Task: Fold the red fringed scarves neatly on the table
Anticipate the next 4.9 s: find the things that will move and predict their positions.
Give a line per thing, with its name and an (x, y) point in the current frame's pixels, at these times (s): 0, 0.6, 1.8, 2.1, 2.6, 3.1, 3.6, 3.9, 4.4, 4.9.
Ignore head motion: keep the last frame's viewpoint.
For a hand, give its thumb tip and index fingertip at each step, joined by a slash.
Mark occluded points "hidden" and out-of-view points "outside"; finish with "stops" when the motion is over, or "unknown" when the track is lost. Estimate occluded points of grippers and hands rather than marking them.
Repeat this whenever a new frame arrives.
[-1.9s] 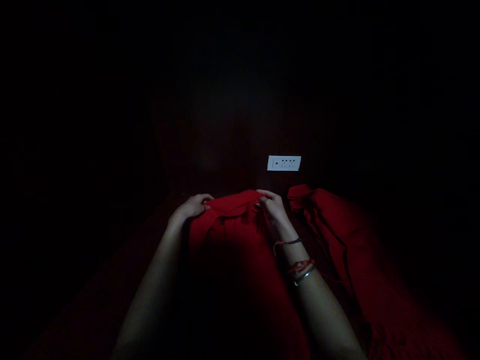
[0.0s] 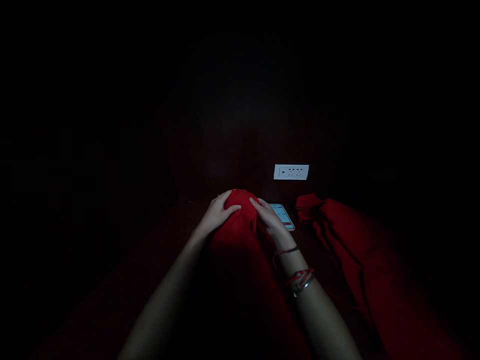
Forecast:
red fringed scarf: (240, 256) (248, 265) (249, 268) (243, 263) (250, 266) (253, 271) (255, 268) (267, 268) (266, 266) (270, 266)
left hand: (241, 206)/(238, 190) (246, 214)/(246, 213) (229, 232)/(225, 229) (219, 225)/(223, 216) (232, 223)/(236, 219) (234, 231)/(237, 231) (242, 234)/(236, 213) (235, 236)/(237, 217) (234, 233)/(242, 231) (259, 242)/(249, 223)
right hand: (250, 198)/(243, 199) (255, 279)/(249, 261) (248, 241)/(244, 238) (240, 236)/(239, 234) (245, 226)/(242, 225) (244, 224)/(241, 225) (245, 225)/(243, 225) (274, 259)/(268, 261) (271, 250)/(265, 248) (264, 230)/(263, 236)

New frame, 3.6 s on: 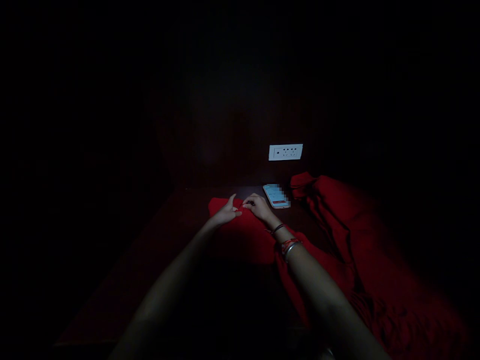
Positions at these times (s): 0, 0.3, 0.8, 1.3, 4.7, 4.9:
red fringed scarf: (257, 242) (267, 240) (266, 239) (269, 238) (269, 246) (266, 244)
left hand: (242, 213)/(234, 195) (236, 216)/(236, 198) (235, 213)/(242, 211) (258, 219)/(248, 203) unknown
right hand: (244, 205)/(242, 205) (273, 231)/(268, 234) (270, 224)/(265, 223) (263, 208)/(262, 213) (301, 265)/(292, 241) (302, 248)/(289, 239)

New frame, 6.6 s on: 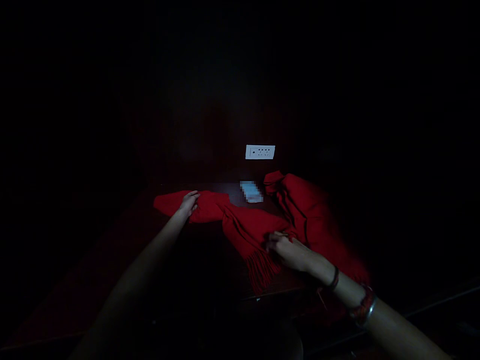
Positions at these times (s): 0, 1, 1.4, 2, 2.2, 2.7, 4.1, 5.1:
red fringed scarf: (233, 220) (236, 229) (235, 226) (231, 221) (228, 220) (226, 217) (227, 226) (223, 223)
left hand: (200, 195)/(200, 191) (225, 236)/(229, 234) (227, 238)/(231, 230) (210, 211)/(207, 204) (206, 209)/(197, 203) (195, 211)/(197, 202) (198, 209)/(197, 214) (192, 209)/(190, 211)
right hand: (276, 246)/(268, 247) (255, 229)/(256, 219) (248, 220)/(249, 219) (241, 216)/(239, 210) (231, 212)/(230, 206) (224, 212)/(226, 202) (219, 229)/(224, 208) (227, 237)/(226, 212)

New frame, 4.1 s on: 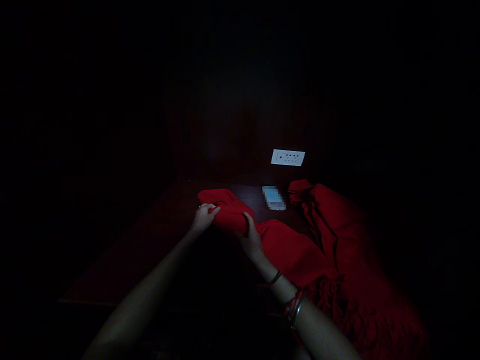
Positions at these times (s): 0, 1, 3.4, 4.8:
red fringed scarf: (246, 230) (242, 226) (248, 254) (252, 267)
left hand: (219, 208)/(218, 212) (214, 208)/(212, 209) (224, 226)/(223, 229) (235, 261)/(233, 248)
right hand: (238, 232)/(244, 211) (245, 242)/(246, 215) (270, 235)/(267, 235) (273, 278)/(276, 270)

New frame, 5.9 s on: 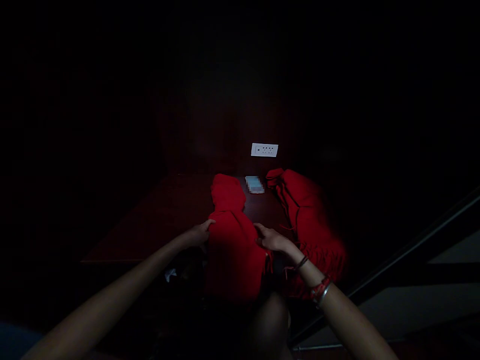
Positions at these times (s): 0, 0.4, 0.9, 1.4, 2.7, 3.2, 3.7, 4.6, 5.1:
red fringed scarf: (233, 234) (232, 227) (234, 226) (234, 226) (235, 224) (232, 223) (235, 219) (237, 216) (235, 227)
right hand: (258, 238)/(252, 224) (240, 214)/(243, 204) (238, 208)/(239, 197) (222, 214)/(219, 213) (230, 210)/(225, 209) (235, 196)/(236, 190) (243, 197)/(243, 184) (225, 209)/(225, 197) (235, 214)/(238, 203)

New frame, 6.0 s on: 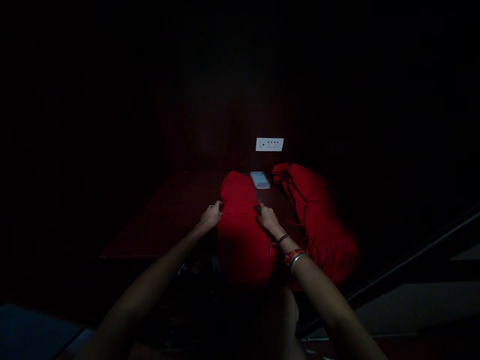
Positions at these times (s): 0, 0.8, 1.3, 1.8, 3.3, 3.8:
left hand: (221, 215)/(222, 206) (229, 221)/(227, 220) (230, 223)/(228, 219) (230, 227)/(223, 211) (230, 229)/(229, 212) (229, 231)/(228, 215)
right hand: (260, 215)/(258, 209) (264, 225)/(264, 212) (269, 228)/(267, 213) (268, 228)/(263, 214) (266, 222)/(259, 211) (266, 237)/(265, 222)

